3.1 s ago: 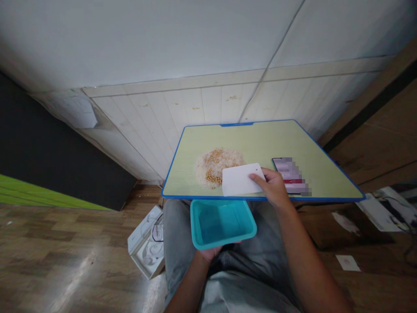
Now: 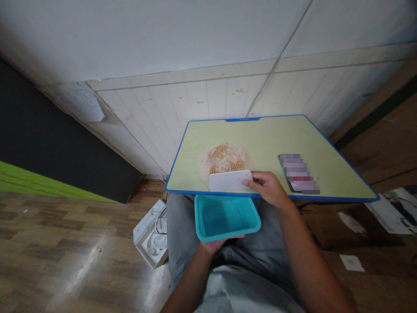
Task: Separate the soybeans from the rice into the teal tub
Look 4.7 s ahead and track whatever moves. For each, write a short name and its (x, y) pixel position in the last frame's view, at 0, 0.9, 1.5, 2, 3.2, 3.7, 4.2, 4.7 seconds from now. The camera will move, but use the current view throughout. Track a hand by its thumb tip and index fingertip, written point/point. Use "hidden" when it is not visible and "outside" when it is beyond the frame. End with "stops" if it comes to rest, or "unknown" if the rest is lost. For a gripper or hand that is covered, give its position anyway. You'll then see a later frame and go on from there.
white plastic scraper card: (231, 182) (245, 169) (249, 187) hidden (251, 184) (249, 186) (241, 190) (254, 184)
right hand: (240, 181)/(239, 183) (253, 173)/(253, 173) (257, 195)/(258, 200) unknown

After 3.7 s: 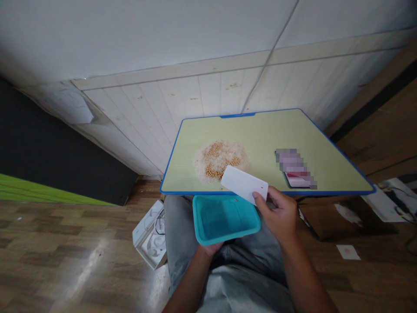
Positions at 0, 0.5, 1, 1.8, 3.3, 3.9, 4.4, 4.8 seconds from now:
white plastic scraper card: (244, 185) (236, 190) (250, 183) (255, 182) (246, 184) (240, 189) (240, 186) (248, 182)
right hand: (255, 193)/(254, 201) (249, 196)/(249, 205) (258, 192)/(256, 192) (262, 190)/(262, 193) (257, 193)/(254, 198) (250, 196)/(249, 202) (249, 195)/(247, 195) (256, 190)/(255, 191)

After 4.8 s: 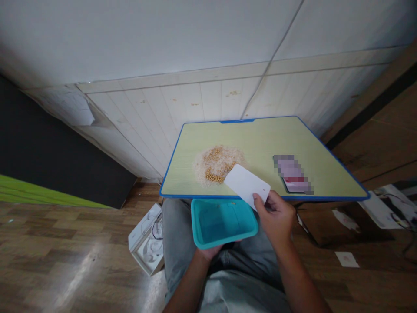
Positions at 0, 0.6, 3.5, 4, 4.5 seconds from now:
white plastic scraper card: (247, 186) (249, 180) (224, 192) (255, 180) (253, 183)
right hand: (255, 194)/(253, 195) (256, 188)/(255, 188) (236, 195)/(232, 198) (264, 190)/(262, 193) (264, 191)/(261, 195)

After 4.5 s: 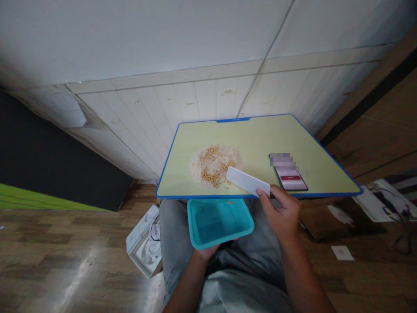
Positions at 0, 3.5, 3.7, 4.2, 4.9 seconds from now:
white plastic scraper card: (248, 182) (234, 186) (234, 186) (233, 190) (246, 184)
right hand: (260, 189)/(257, 194) (246, 192)/(245, 199) (246, 193)/(245, 199) (245, 196)/(244, 203) (256, 193)/(253, 195)

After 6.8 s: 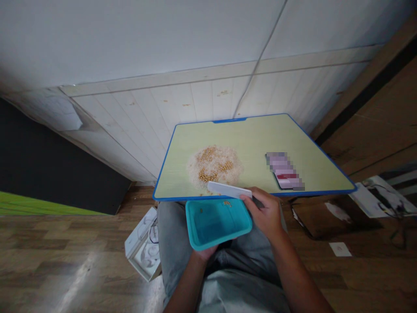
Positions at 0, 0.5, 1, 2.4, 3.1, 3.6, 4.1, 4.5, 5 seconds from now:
white plastic scraper card: (229, 190) (229, 192) (227, 191) (218, 192) (226, 184) (223, 191) (245, 182) (246, 180) (243, 178)
right hand: (242, 194)/(238, 199) (241, 197)/(237, 201) (239, 196)/(234, 200) (231, 196)/(226, 201) (236, 192)/(232, 198) (234, 199)/(231, 204) (252, 191)/(250, 194) (253, 189)/(251, 192) (251, 188)/(248, 191)

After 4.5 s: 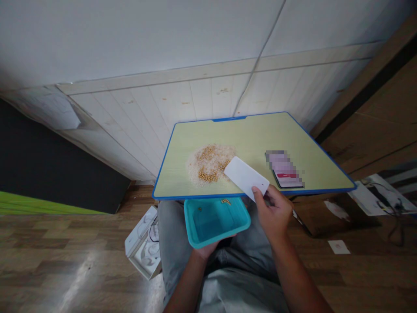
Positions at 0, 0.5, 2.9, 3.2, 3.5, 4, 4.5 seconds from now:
white plastic scraper card: (246, 179) (243, 177) (232, 185) (232, 184) (230, 186) (229, 187) (227, 192)
right hand: (254, 188)/(251, 191) (252, 187)/(248, 190) (244, 190)/(242, 197) (244, 190)/(243, 197) (243, 191)/(241, 197) (242, 191)/(239, 198) (239, 195)/(237, 200)

